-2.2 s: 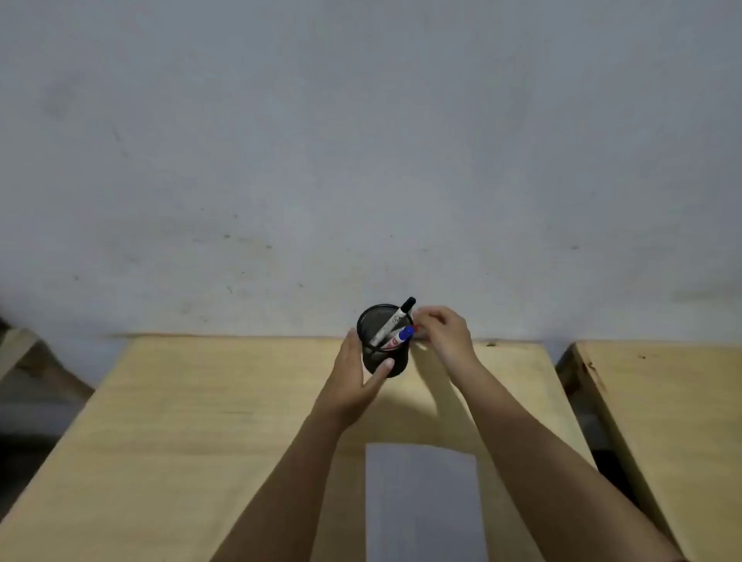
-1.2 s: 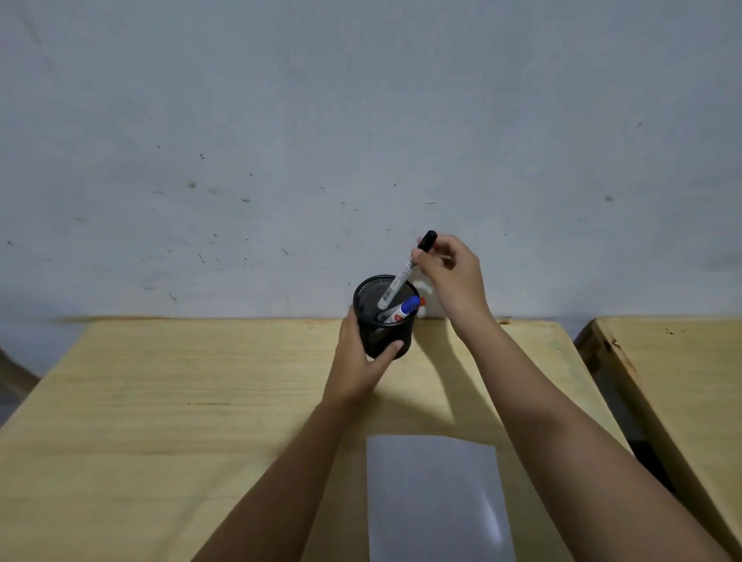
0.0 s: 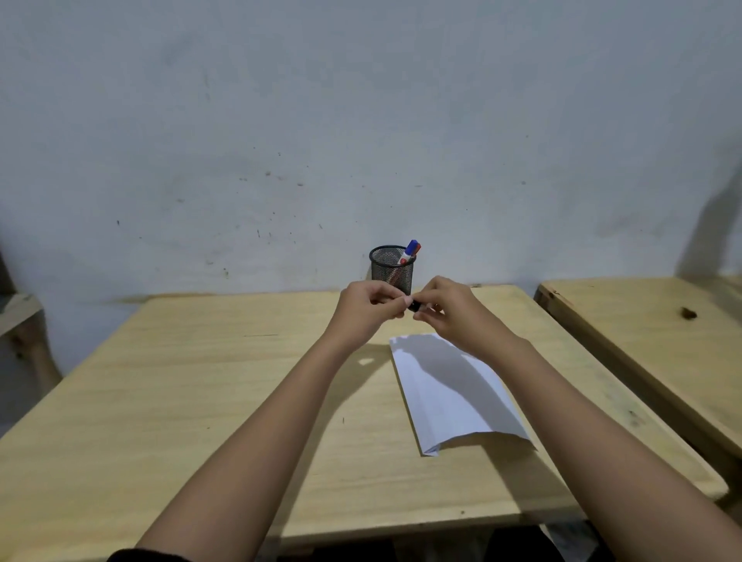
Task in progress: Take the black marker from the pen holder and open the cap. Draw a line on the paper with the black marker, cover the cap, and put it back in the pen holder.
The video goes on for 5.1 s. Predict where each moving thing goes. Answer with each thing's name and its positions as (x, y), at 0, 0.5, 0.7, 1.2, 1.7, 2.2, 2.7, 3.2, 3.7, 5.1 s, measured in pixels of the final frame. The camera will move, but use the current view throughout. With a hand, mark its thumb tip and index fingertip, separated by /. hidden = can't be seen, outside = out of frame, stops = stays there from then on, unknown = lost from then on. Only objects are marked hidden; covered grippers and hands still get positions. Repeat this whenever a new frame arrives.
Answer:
black marker: (425, 311) (417, 292) (429, 278) (434, 276) (465, 271) (459, 284) (460, 291) (432, 309) (426, 317) (437, 298)
black marker cap: (414, 305) (382, 283) (381, 278) (387, 277) (341, 321) (344, 335) stops
left hand: (410, 299)/(407, 304) (376, 281)/(381, 281) (373, 277)/(380, 278) (384, 278)/(388, 274) (348, 323)/(349, 328) (355, 319)/(346, 307) (409, 369)/(422, 372) (402, 386)/(404, 358) (401, 390)/(402, 359) (406, 379)/(405, 346)
right hand: (415, 311)/(401, 301) (425, 301)/(422, 294) (437, 282)/(438, 274) (432, 267)/(429, 267) (445, 273)/(458, 263) (439, 278)/(444, 281) (441, 284)/(440, 288) (413, 302)/(416, 306) (398, 323)/(405, 322) (409, 297)/(412, 299)

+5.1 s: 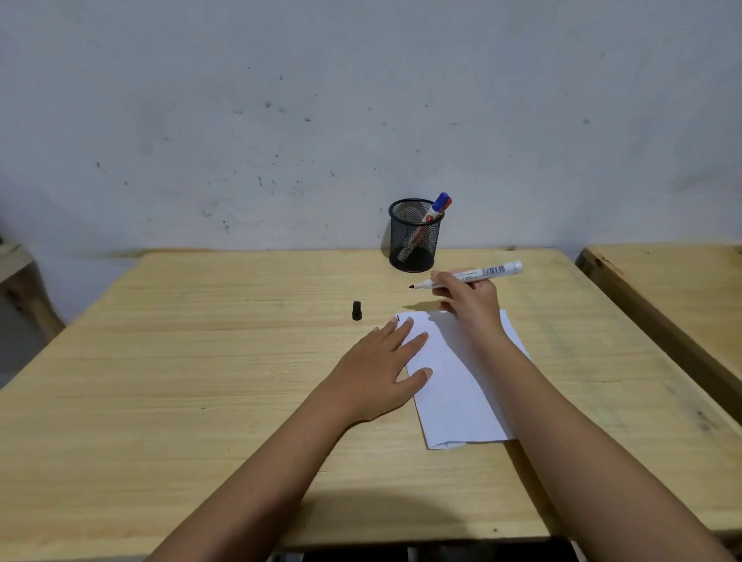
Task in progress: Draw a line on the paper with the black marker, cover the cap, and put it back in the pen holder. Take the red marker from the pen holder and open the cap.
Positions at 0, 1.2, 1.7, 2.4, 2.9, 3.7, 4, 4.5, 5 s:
black marker: (468, 276) (498, 260) (492, 261) (486, 271) (479, 251) (468, 197) (459, 204) (423, 234) (423, 234)
black marker cap: (357, 311) (408, 279) (417, 275) (424, 275) (415, 242) (507, 162) (489, 184) (445, 205) (445, 205)
red marker: (425, 229) (425, 229) (425, 229) (425, 229) (425, 229) (425, 229) (425, 229) (430, 210) (426, 212)
left hand: (427, 367)/(426, 328) (404, 277)/(407, 273) (412, 272)/(415, 268) (422, 272)/(425, 273) (411, 231)/(416, 240) (411, 236)/(391, 240) (431, 259)/(404, 238) stops
right hand: (434, 272)/(438, 275) (456, 257)/(463, 257) (451, 258)/(458, 258) (443, 267)/(449, 263) (494, 249)/(484, 242) (458, 199)/(462, 194) (451, 205)/(458, 197) (426, 222)/(433, 215) (419, 210)/(434, 210)

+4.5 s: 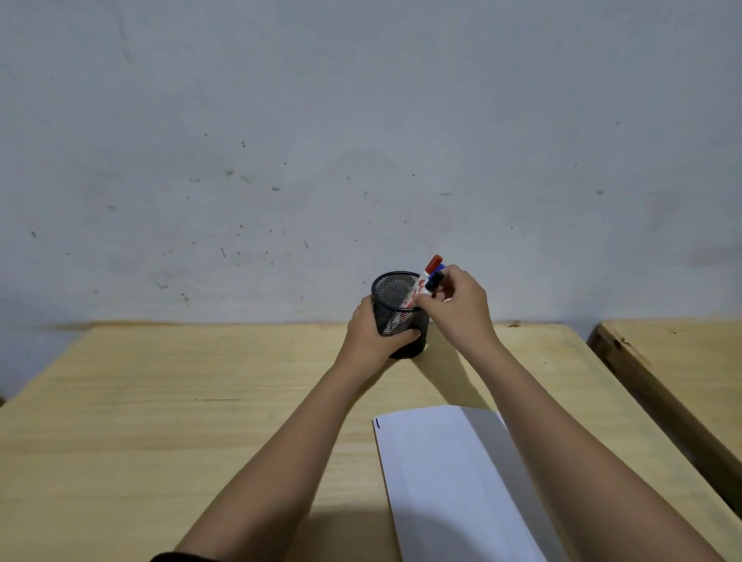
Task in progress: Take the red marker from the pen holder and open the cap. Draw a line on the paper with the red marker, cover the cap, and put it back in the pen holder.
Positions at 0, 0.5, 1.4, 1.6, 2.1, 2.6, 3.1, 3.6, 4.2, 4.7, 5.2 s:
red marker: (420, 285) (416, 284) (465, 220) (475, 237) (448, 371) (447, 349) (472, 352) (472, 359) (482, 372) (491, 368) (439, 384)
red marker cap: (434, 264) (431, 263) (494, 189) (500, 199) (436, 320) (391, 310) (395, 338) (396, 348) (320, 399) (327, 414) (327, 414)
left hand: (420, 333)/(392, 302) (419, 332)/(392, 301) (408, 323)/(385, 308) (386, 292)/(376, 283) (438, 325)/(444, 306) (381, 304)/(385, 300) (386, 335)/(388, 334) (388, 348)/(397, 338) (331, 402)/(330, 405) (345, 396)/(329, 369) (419, 496)/(389, 442)
right hand: (416, 295)/(424, 286) (408, 278)/(427, 277) (469, 207)/(478, 204) (475, 222)/(484, 214) (435, 341)/(430, 327) (455, 352)/(452, 343) (479, 333)/(488, 324) (467, 339)/(467, 339) (465, 351)/(471, 354) (438, 362)/(462, 351) (398, 381)/(405, 389)

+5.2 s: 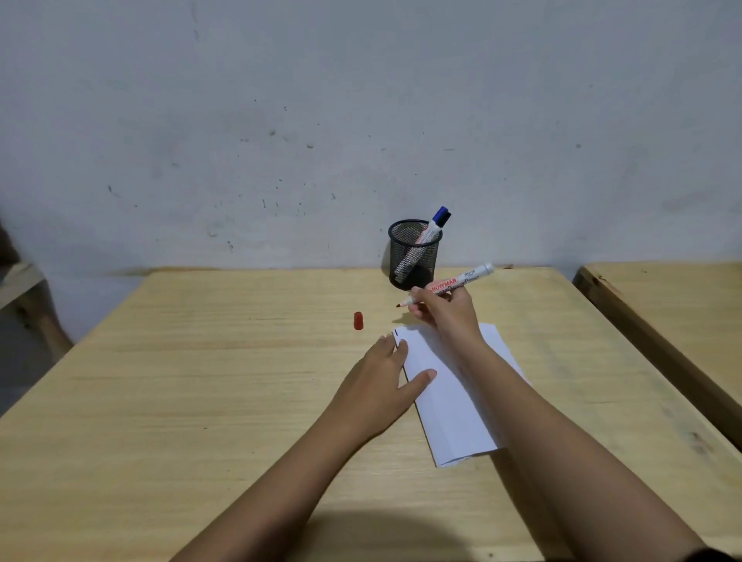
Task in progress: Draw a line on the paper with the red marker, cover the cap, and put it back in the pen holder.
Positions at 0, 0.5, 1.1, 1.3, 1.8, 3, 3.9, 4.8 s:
red marker: (446, 286) (441, 298) (437, 298) (437, 298) (463, 288) (487, 258) (458, 253) (470, 210)
red marker cap: (358, 321) (358, 321) (358, 321) (358, 321) (358, 321) (428, 265) (408, 244) (502, 191)
left hand: (431, 367)/(407, 341) (429, 372)/(408, 334) (428, 373)/(405, 335) (428, 373)/(405, 335) (423, 367)/(405, 339) (421, 264)/(424, 259) (403, 239)/(402, 235) (420, 270)/(401, 249)
right hand: (413, 292)/(419, 296) (413, 308)/(421, 304) (409, 311)/(420, 310) (411, 310)/(421, 308) (430, 286)/(439, 285) (449, 255)/(461, 255) (467, 255)/(470, 250) (458, 209)/(466, 204)

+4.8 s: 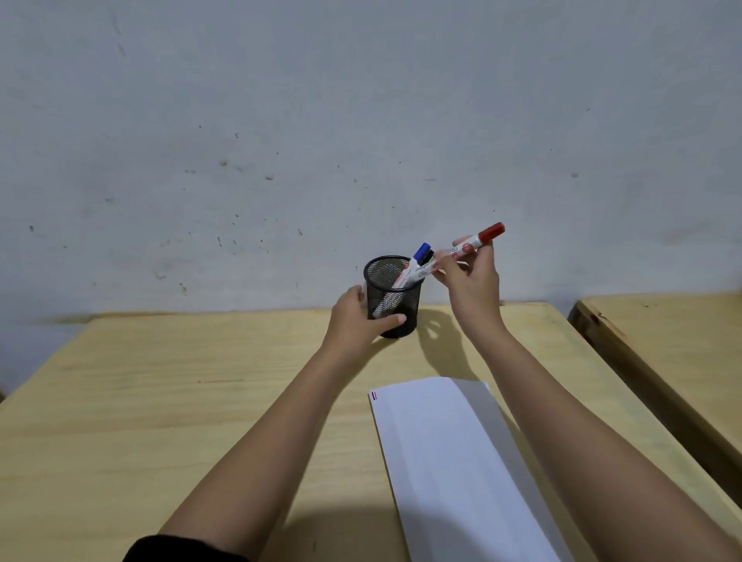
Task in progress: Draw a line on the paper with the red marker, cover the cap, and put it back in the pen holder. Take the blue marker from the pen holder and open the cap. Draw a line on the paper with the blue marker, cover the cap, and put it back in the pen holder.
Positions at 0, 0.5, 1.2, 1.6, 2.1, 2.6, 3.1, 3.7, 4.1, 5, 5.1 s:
red marker: (456, 251) (406, 286) stops
red marker cap: (492, 232) (426, 260) stops
blue marker: (402, 279) (402, 279) (403, 276) (407, 266) (438, 209) (432, 299) (440, 334) (454, 321) (475, 329) (450, 337) (443, 346)
blue marker cap: (422, 251) (422, 251) (419, 251) (414, 243) (451, 173) (413, 289) (389, 329) (390, 333) (326, 360) (323, 397) (323, 397)
left hand: (400, 320)/(378, 295) (414, 310)/(387, 285) (411, 310)/(386, 282) (412, 308)/(386, 283) (391, 304)/(373, 295) (412, 269)/(415, 271) (392, 320)/(394, 313) (380, 315)/(391, 323) (332, 354)/(335, 365) (397, 442)/(391, 422) (399, 443)/(391, 421)
right hand: (441, 252)/(451, 246) (415, 269)/(421, 272) (393, 263)/(408, 264) (401, 259)/(411, 256) (434, 198)/(442, 188) (419, 301)/(406, 277) (454, 355)/(453, 344) (451, 322)/(452, 320) (457, 338)/(469, 323) (402, 352)/(407, 351) (400, 359)/(407, 361)

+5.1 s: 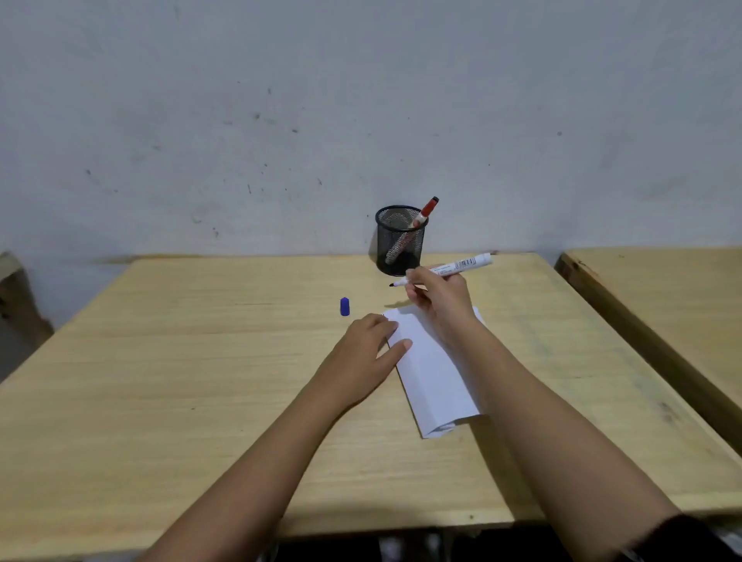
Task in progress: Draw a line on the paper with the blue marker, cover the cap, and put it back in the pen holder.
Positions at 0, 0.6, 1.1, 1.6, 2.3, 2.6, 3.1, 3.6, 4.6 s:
blue marker: (443, 270) (428, 283) (425, 282) (438, 279) (473, 254) (471, 259) (461, 259) (461, 274) (430, 235)
blue marker cap: (344, 306) (344, 306) (344, 306) (344, 306) (369, 290) (380, 283) (404, 270) (407, 281) (428, 193)
left hand: (407, 336)/(399, 327) (407, 344)/(399, 326) (407, 344)/(401, 322) (406, 342)/(398, 322) (355, 301)/(350, 305) (380, 276)/(382, 278) (403, 262)/(405, 262) (410, 273)/(411, 272) (407, 203)/(410, 201)
right hand: (408, 275)/(413, 276) (401, 289)/(408, 292) (396, 292)/(403, 292) (405, 284)/(411, 284) (431, 258)/(438, 255) (429, 260)/(437, 258) (418, 262)/(423, 259) (418, 278)/(425, 272) (423, 262)/(425, 250)

